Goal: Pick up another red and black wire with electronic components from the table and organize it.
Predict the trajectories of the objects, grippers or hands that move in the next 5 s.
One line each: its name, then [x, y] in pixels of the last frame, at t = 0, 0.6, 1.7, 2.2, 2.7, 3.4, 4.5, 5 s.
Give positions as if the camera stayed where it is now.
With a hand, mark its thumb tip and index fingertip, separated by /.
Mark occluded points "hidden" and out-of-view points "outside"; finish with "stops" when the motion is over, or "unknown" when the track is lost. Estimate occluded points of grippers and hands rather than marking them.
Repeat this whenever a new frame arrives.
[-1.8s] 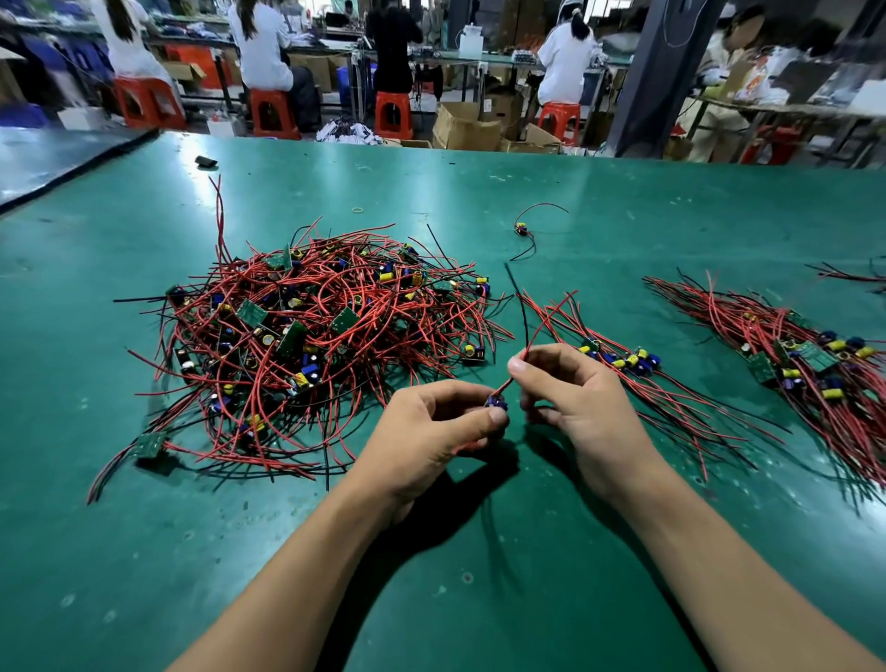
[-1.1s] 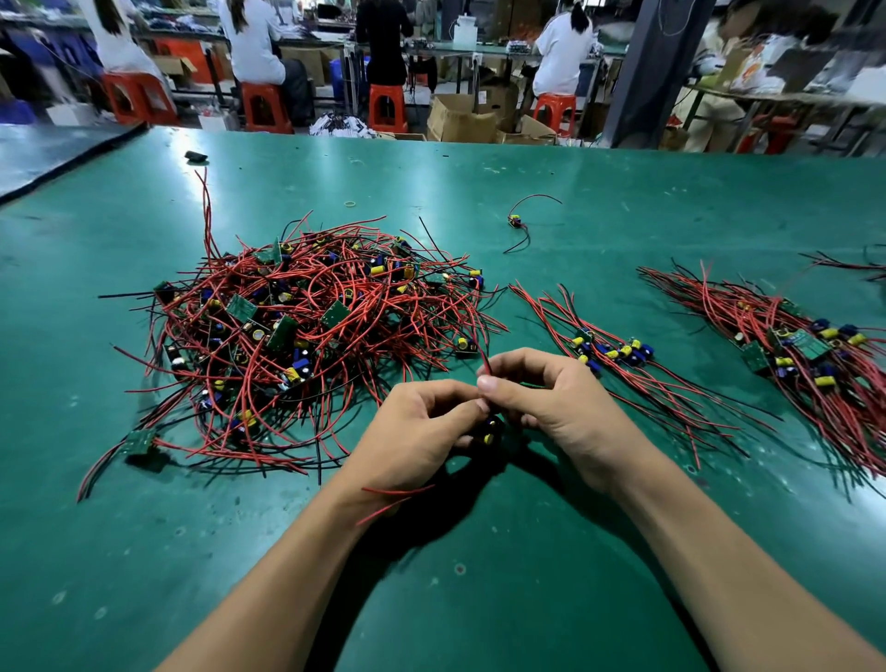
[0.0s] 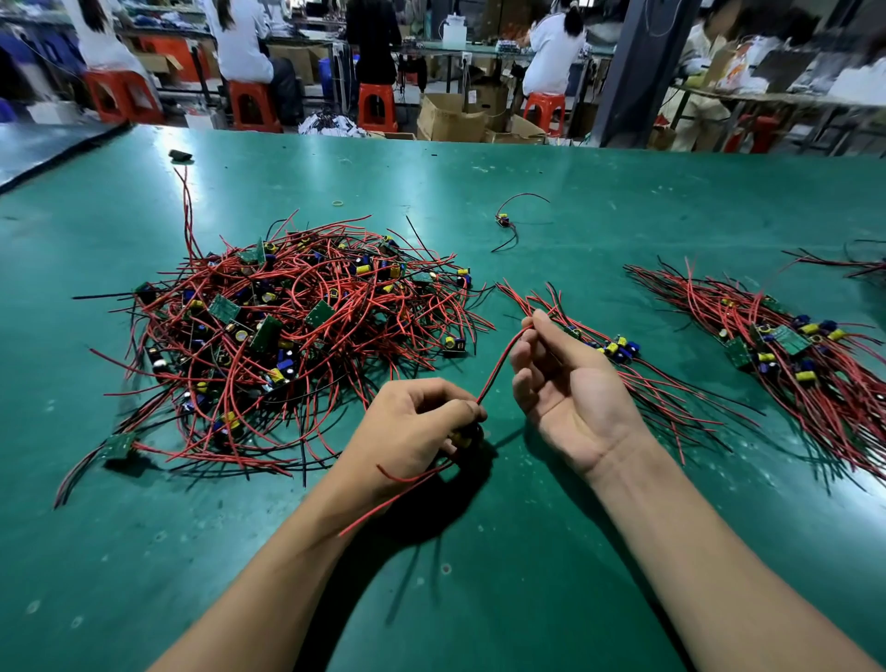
small circuit board with red and black wires: [467, 434] [463, 437] [457, 428] [461, 429] [465, 432] [459, 428] [479, 357] [494, 391]
left hand: [473, 408]/[480, 420] [472, 413]/[482, 426] [462, 400]/[470, 411] [467, 400]/[472, 414] [477, 404]/[480, 420] [468, 396]/[472, 411] [473, 378]/[458, 364] [487, 384]/[496, 387]
right hand: [532, 317]/[528, 324] [526, 326]/[535, 331] [482, 358]/[472, 363] [479, 351]/[490, 358] [538, 319]/[540, 339] [536, 315]/[544, 325] [508, 337]/[497, 352] [493, 366]/[483, 374]

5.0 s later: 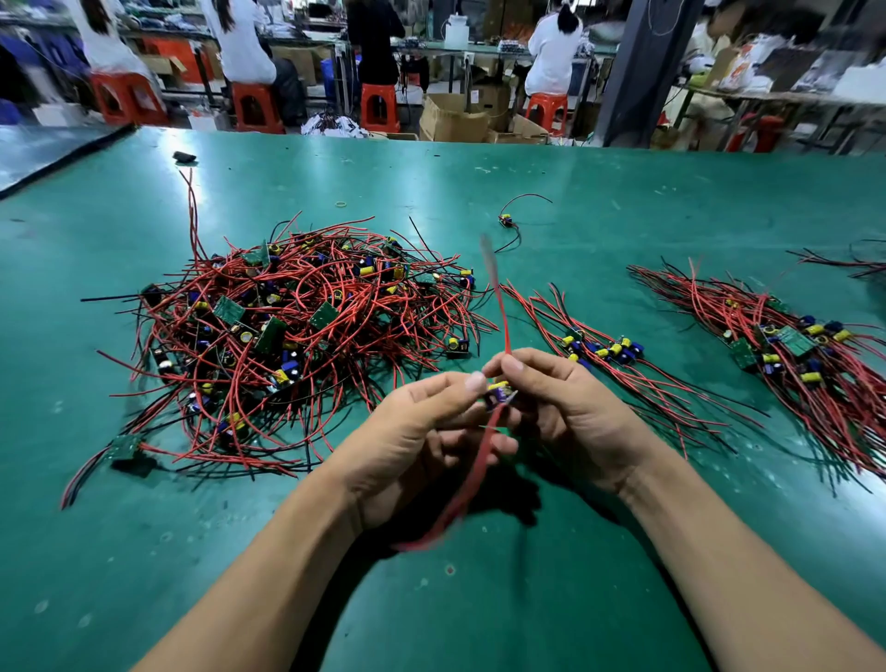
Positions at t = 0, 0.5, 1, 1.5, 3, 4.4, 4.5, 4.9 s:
small circuit board with red and black wires: [498, 392] [503, 416] [491, 427] [484, 433] [478, 448] [483, 454] [479, 432] [475, 388]
left hand: [491, 385]/[500, 388] [498, 410]/[484, 399] [488, 405]/[491, 413] [488, 408]/[488, 415] [490, 432]/[495, 441] [494, 433]/[497, 443] [482, 404]/[491, 415] [426, 346]/[470, 370]
right hand: [497, 367]/[487, 375] [486, 380]/[481, 384] [472, 378]/[489, 396] [481, 379]/[479, 399] [549, 314]/[560, 347] [576, 331]/[584, 336] [542, 345]/[550, 347] [504, 354]/[495, 372]

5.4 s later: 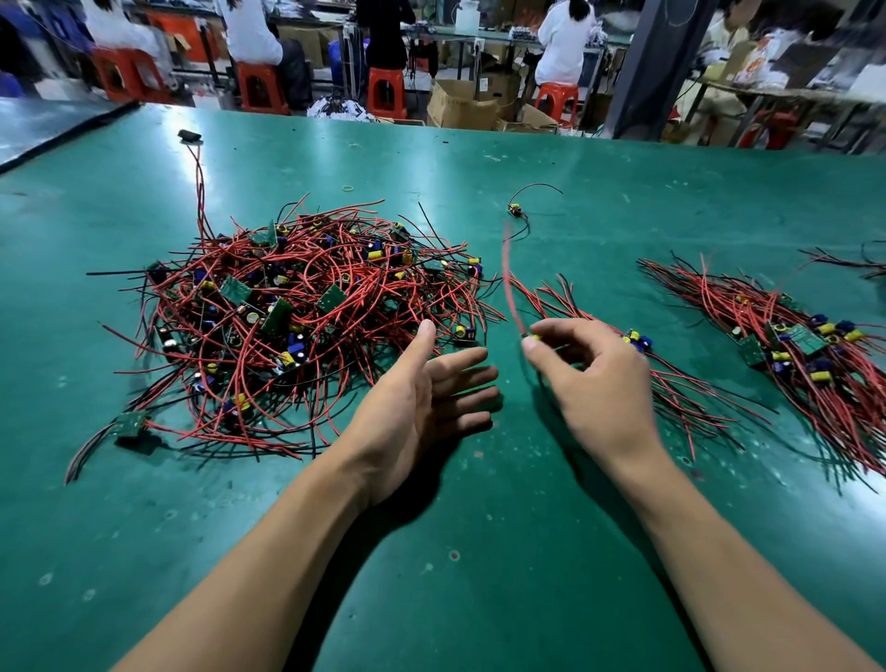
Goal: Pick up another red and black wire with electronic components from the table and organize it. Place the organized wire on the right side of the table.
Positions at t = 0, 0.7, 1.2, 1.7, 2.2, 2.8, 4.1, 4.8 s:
small circuit board with red and black wires: [464, 335] [464, 335] [480, 362] [508, 350] [479, 382] [485, 394] [478, 413] [481, 417]
left hand: [430, 326]/[487, 356] [433, 335]/[485, 368] [422, 340]/[464, 366] [468, 349]/[495, 381] [481, 393]/[484, 379] [488, 413]/[503, 387] [483, 393]/[499, 404] [483, 394]/[498, 408]
right hand: [527, 340]/[531, 332] [490, 360]/[494, 340] [464, 364]/[480, 363] [501, 376]/[496, 358] [482, 370]/[469, 359] [476, 362]/[478, 371] [531, 317]/[518, 330] [558, 306]/[563, 325]

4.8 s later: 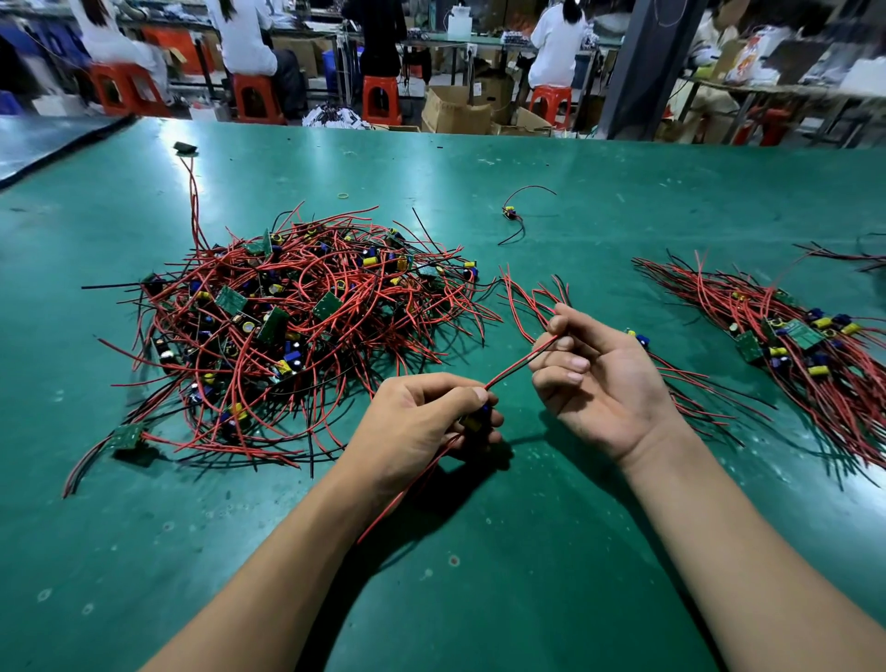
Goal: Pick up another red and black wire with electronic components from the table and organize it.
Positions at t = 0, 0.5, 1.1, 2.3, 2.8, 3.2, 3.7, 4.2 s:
small circuit board with red and black wires: [478, 420] [482, 421] [476, 427] [474, 422] [475, 418] [482, 422] [474, 394] [457, 359]
left hand: [480, 397]/[495, 411] [487, 397]/[494, 411] [484, 403]/[482, 418] [481, 399]/[487, 410] [483, 397]/[488, 411] [492, 403]/[500, 414] [469, 365]/[481, 376] [443, 332]/[445, 349]
right hand: [553, 307]/[558, 326] [468, 355]/[464, 379] [510, 345]/[508, 369] [549, 300]/[533, 321] [509, 324]/[495, 346] [563, 296]/[561, 318] [531, 300]/[497, 330] [440, 392]/[449, 369]

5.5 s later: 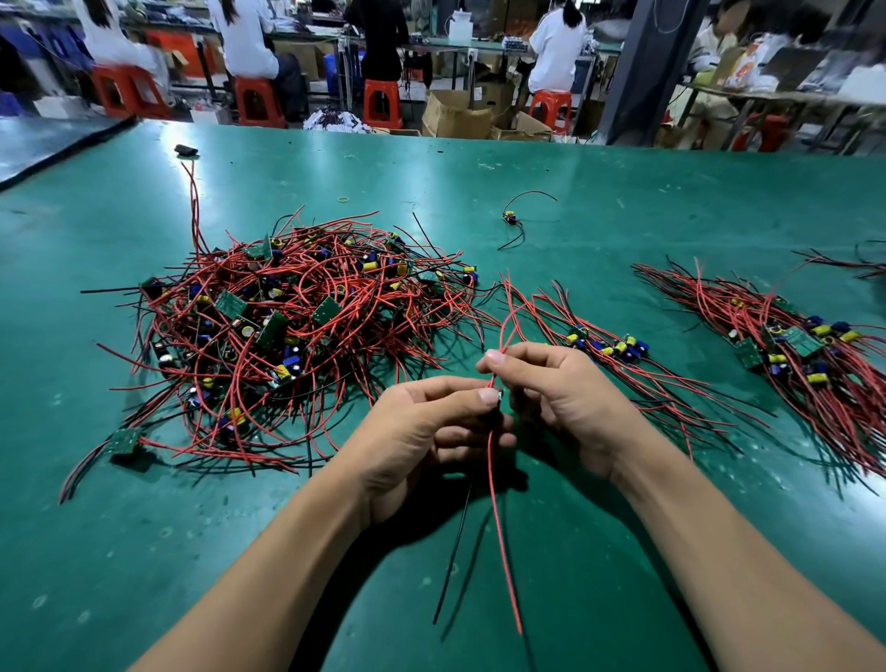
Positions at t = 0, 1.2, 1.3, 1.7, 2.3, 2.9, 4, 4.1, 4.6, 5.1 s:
small circuit board with red and black wires: [491, 413] [492, 423] [494, 425] [486, 421] [482, 443] [483, 440] [475, 429] stops
left hand: [497, 406]/[503, 397] [493, 404]/[492, 402] [496, 408]/[494, 404] [474, 409]/[487, 404] [488, 410]/[506, 426] [489, 412]/[496, 436] [482, 400]/[496, 410] [479, 397]/[497, 407] [478, 400]/[493, 416] [480, 400]/[493, 418]
right hand: [485, 359]/[480, 372] [484, 367]/[489, 388] [479, 366]/[488, 394] [478, 364]/[477, 389] [474, 392]/[480, 387] [504, 337]/[508, 343] [472, 377]/[474, 391] [471, 375]/[474, 382] [471, 386]/[480, 383] [500, 345]/[492, 349]

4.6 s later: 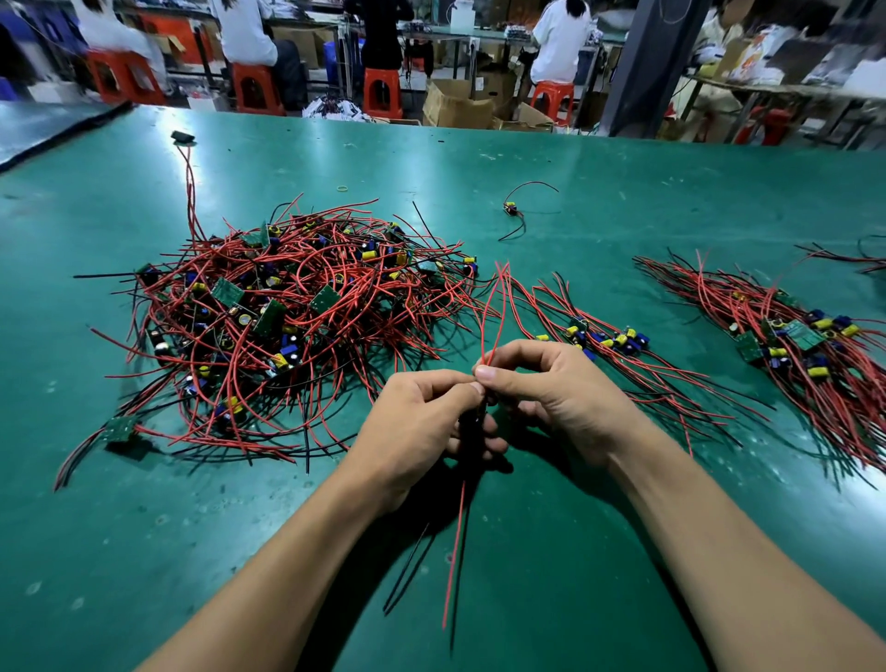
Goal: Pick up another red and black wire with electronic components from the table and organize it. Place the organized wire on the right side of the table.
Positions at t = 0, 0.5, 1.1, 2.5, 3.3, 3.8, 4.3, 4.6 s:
small circuit board with red and black wires: [472, 423] [474, 421] [475, 418] [469, 419] [504, 350] hidden hidden hidden
left hand: [477, 390]/[492, 406] [479, 389]/[492, 408] [482, 390]/[494, 406] [479, 390]/[491, 406] [425, 327]/[478, 348] [429, 336]/[481, 373] [421, 332]/[475, 364] [417, 332]/[471, 362]
right hand: [471, 375]/[480, 372] [500, 335]/[492, 340] [505, 323]/[504, 324] [537, 318]/[537, 319] [488, 362]/[497, 344] [497, 360]/[501, 357] [447, 268]/[457, 259] [417, 288]/[420, 270]

